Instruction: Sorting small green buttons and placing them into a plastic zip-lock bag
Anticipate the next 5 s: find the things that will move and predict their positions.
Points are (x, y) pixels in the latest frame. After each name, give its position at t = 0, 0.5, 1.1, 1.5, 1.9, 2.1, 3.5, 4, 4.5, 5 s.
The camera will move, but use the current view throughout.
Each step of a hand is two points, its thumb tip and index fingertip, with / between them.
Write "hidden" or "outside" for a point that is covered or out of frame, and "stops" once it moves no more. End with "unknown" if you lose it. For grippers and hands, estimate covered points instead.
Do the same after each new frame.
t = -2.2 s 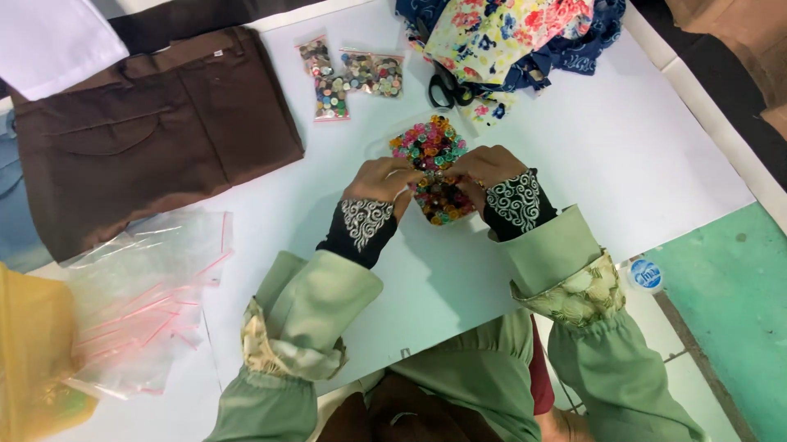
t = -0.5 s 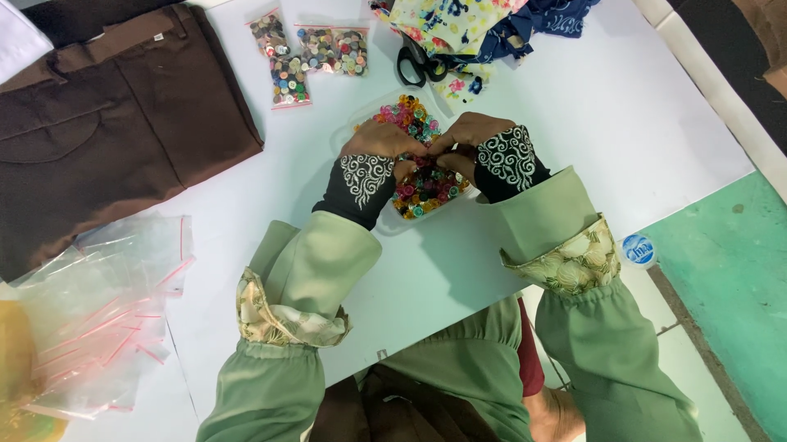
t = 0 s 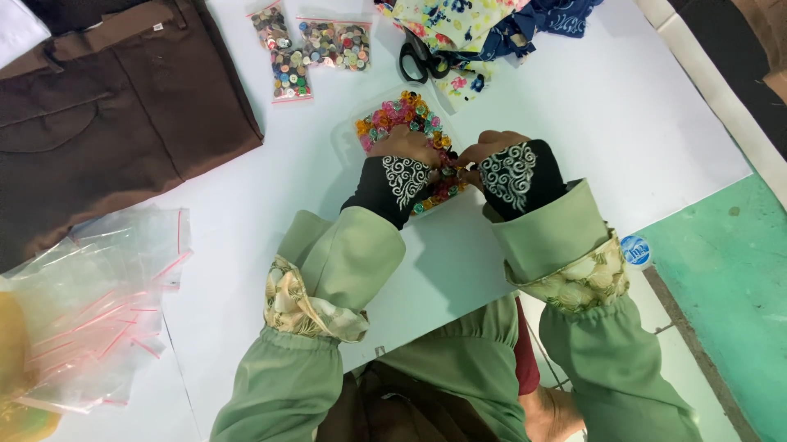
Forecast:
left hand: (437, 167)/(426, 157) (417, 152)/(421, 145) (396, 143)/(399, 143) (391, 146)/(405, 132) (427, 148)/(419, 141) (421, 149)/(418, 140) (430, 200)/(425, 181) (417, 185)/(416, 167) (415, 154)/(416, 142) (352, 155)/(361, 128)
right hand: (455, 174)/(457, 167) (474, 212)/(466, 170) (440, 157)/(443, 156) (441, 139)/(441, 145) (436, 132)/(434, 137) (435, 133)/(429, 139) (437, 157)/(431, 154) (426, 168)/(434, 159) (440, 147)/(439, 150) (431, 153)/(428, 152)

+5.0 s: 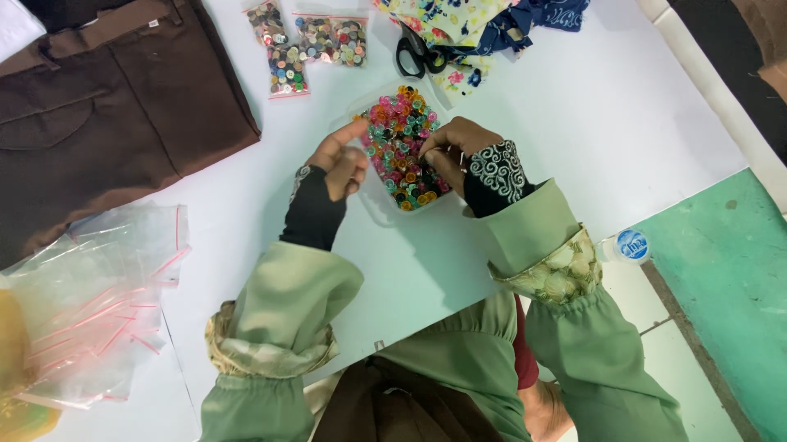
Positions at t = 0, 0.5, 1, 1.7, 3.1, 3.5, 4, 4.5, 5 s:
left hand: (352, 152)/(360, 125) (271, 190)/(282, 172) (242, 181)/(258, 161) (317, 181)/(309, 154) (377, 122)/(381, 108) (371, 127)/(377, 114) (389, 120)/(375, 142) (392, 138)/(390, 127) (384, 117)/(387, 114)
right hand: (430, 148)/(427, 147) (283, 209)/(290, 206) (301, 204)/(287, 197) (390, 140)/(371, 134) (409, 160)/(402, 159) (400, 159)/(391, 154) (399, 137)/(397, 143) (410, 125)/(411, 119) (429, 108)/(419, 99)

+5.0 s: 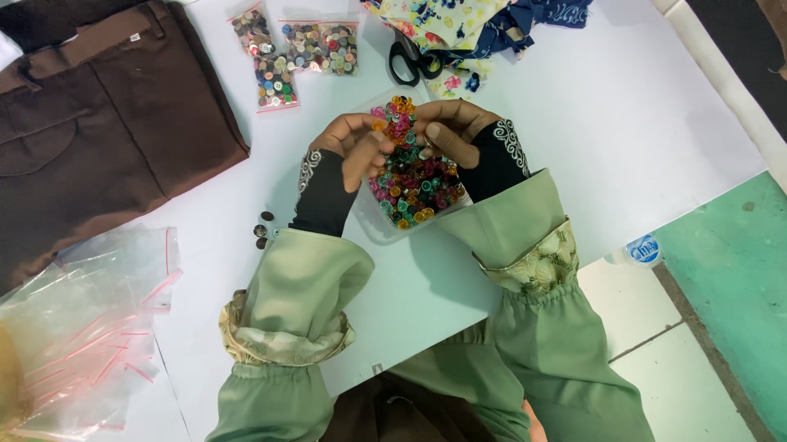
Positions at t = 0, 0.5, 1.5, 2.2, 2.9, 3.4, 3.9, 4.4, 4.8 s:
left hand: (381, 134)/(384, 129) (390, 148)/(367, 141) (396, 125)/(408, 122) (404, 181)/(389, 167) (408, 156)/(388, 155) (396, 143)/(385, 143) (407, 159)/(398, 150) (406, 170)/(401, 162) (409, 168)/(400, 161)
right hand: (428, 126)/(418, 115) (399, 145)/(409, 138) (437, 125)/(429, 125) (419, 182)/(425, 179) (409, 164)/(416, 168) (414, 185)/(417, 181) (414, 174)/(415, 168) (416, 168)/(421, 160) (411, 151)/(419, 151)

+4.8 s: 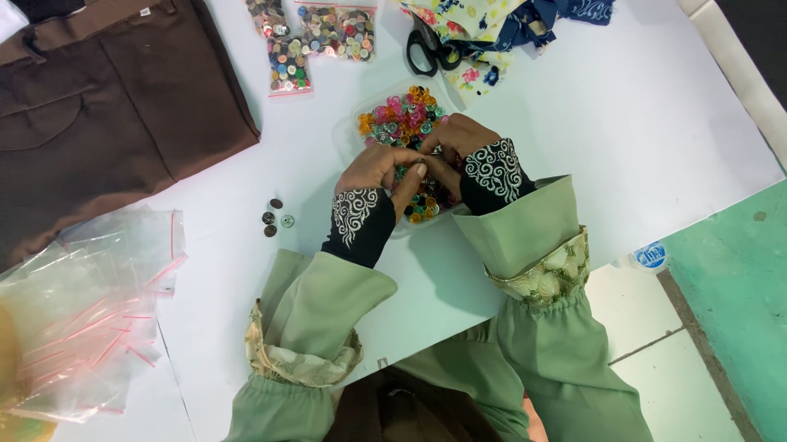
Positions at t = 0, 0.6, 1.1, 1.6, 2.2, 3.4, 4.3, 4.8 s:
left hand: (424, 160)/(414, 153) (410, 166)/(412, 156) (289, 197)/(286, 188) (250, 225)/(247, 212) (218, 210)/(224, 190) (242, 218)/(240, 196) (393, 163)/(387, 158) (375, 148)/(360, 122)
right hand: (427, 143)/(434, 143) (421, 158)/(439, 153) (400, 141)/(433, 152) (274, 208)/(274, 205) (285, 179)/(280, 178) (298, 203)/(279, 200) (437, 144)/(429, 138) (437, 123)/(437, 115)

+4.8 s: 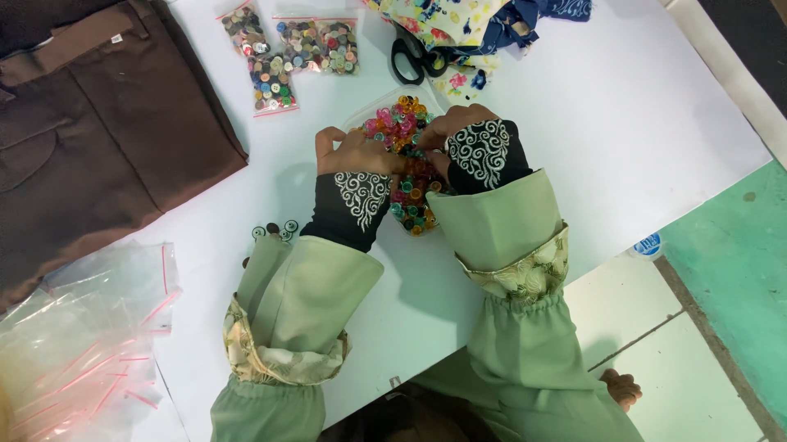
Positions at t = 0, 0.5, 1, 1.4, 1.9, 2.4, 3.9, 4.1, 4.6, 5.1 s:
small dark green button: (258, 232) (258, 232) (258, 232) (258, 232) (258, 232) (258, 232) hidden hidden (251, 242) (241, 244)
left hand: (370, 165)/(353, 140) (422, 172)/(397, 163) (388, 155)/(403, 157) (370, 159)/(342, 134) (376, 169)/(382, 162) (254, 269)/(255, 268) (261, 245)/(257, 247) (256, 246)/(253, 252) (247, 241)/(241, 238) (232, 241)/(224, 230)
right hand: (432, 135)/(431, 126) (420, 124)/(424, 114) (424, 129)/(411, 117) (418, 132)/(405, 121) (419, 120)/(402, 116) (298, 251)/(287, 252) (279, 228)/(261, 228) (271, 228)/(264, 226) (286, 201)/(280, 205) (294, 212)/(278, 205)

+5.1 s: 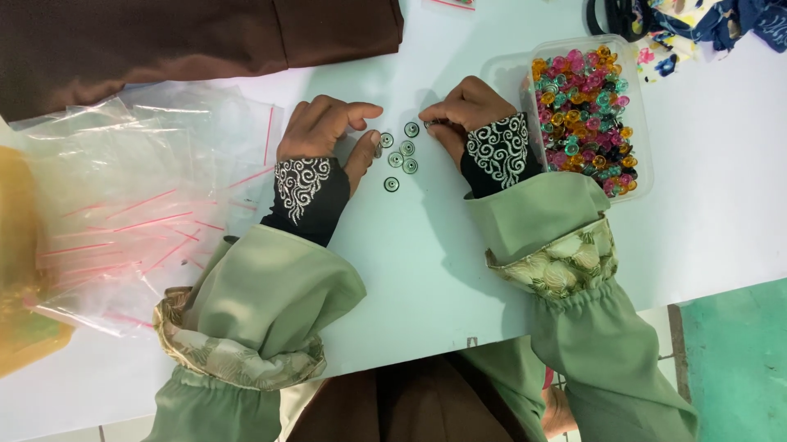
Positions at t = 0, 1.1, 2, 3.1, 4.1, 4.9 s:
small dark green button: (391, 184) (391, 184) (391, 184) (393, 167) (380, 175) hidden
small dark green button: (430, 125) (435, 105) stops
small dark green button: (411, 129) (411, 129) (392, 141) (405, 130) stops
left hand: (374, 132)/(376, 115) (360, 126)/(372, 114) (360, 144)/(384, 159) (373, 167)/(379, 150) (363, 158)/(364, 129) (387, 158)/(386, 123)
right hand: (432, 127)/(421, 112) (387, 151)/(389, 149) (397, 113)/(391, 129) (391, 162)/(394, 157) (403, 150)/(397, 159) (389, 170)/(392, 143)

